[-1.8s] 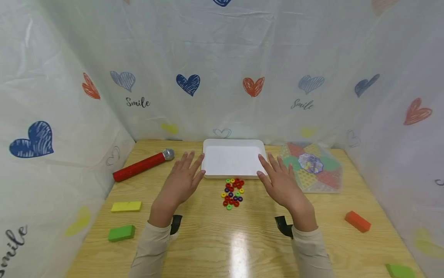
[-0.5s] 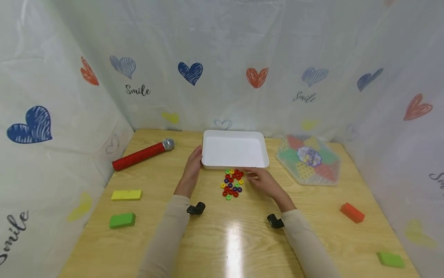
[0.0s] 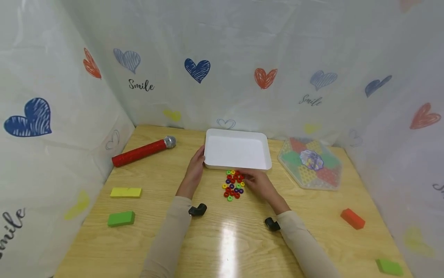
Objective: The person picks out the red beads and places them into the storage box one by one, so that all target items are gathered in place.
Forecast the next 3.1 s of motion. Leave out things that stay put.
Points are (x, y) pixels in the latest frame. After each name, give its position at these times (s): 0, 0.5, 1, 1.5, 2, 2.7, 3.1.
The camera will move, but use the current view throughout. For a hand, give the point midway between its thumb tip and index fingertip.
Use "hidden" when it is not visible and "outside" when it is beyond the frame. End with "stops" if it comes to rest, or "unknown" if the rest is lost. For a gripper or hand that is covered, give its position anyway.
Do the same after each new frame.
red bead: (241, 175) (241, 177) (242, 158) (224, 137) (215, 134) (210, 138) (211, 139)
right hand: (239, 176) (238, 180) (238, 159) (221, 138) (212, 137) (209, 142) (209, 139)

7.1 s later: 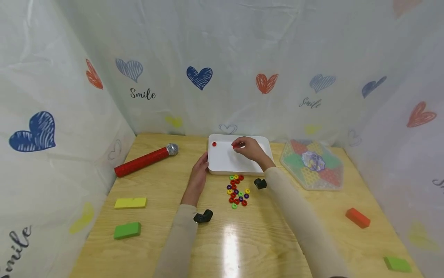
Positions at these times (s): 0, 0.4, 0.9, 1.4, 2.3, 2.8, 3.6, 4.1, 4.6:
red bead: (234, 147) (229, 143) (223, 140) (219, 143) stops
right hand: (232, 148) (225, 144) (221, 142) (217, 145) (220, 145) (230, 145) (236, 175) (236, 184) (236, 187)

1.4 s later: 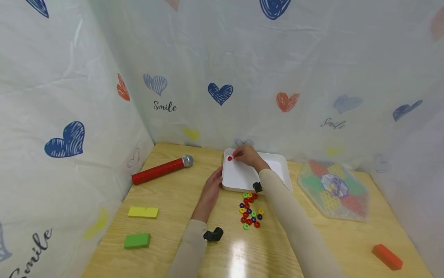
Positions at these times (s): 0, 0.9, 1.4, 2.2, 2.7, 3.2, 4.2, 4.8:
red bead: hidden hidden hidden hidden (253, 199) (254, 201) (258, 190) (258, 164)
right hand: (232, 159) (235, 159) (246, 159) (250, 191) (250, 201) (250, 204) (254, 192) (255, 166)

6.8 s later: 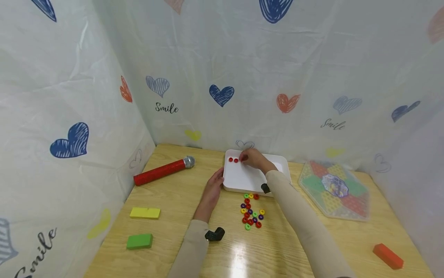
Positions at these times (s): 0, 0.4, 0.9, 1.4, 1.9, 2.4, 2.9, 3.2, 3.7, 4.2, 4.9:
red bead: hidden hidden hidden hidden hidden (248, 204) (249, 207) (249, 202) (259, 178) (258, 166) (253, 159)
right hand: (239, 163) (241, 161) (241, 170) (242, 195) (243, 202) (246, 206) (246, 210) (247, 206) (256, 182) (256, 167) (250, 162)

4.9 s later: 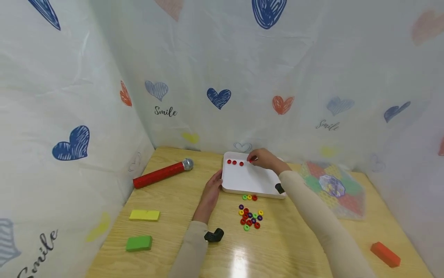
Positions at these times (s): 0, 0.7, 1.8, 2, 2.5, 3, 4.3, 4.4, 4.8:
red bead: hidden hidden hidden hidden (246, 208) (246, 210) (258, 177) (258, 171) (259, 160)
right hand: (248, 163) (246, 166) (248, 178) (246, 186) (243, 205) (242, 211) (255, 179) (255, 173) (256, 160)

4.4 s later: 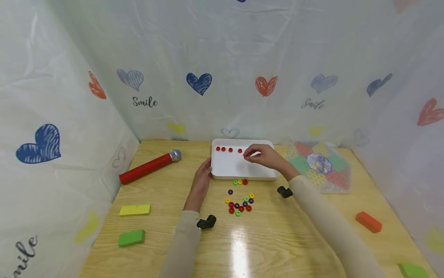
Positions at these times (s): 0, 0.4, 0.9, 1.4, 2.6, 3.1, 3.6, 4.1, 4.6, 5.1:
red bead: (246, 158) (246, 146) (246, 145) (246, 148) stops
right hand: (243, 159) (244, 146) (244, 147) (244, 149) (247, 153) (249, 175) (246, 188) (243, 191) (240, 193) (238, 194)

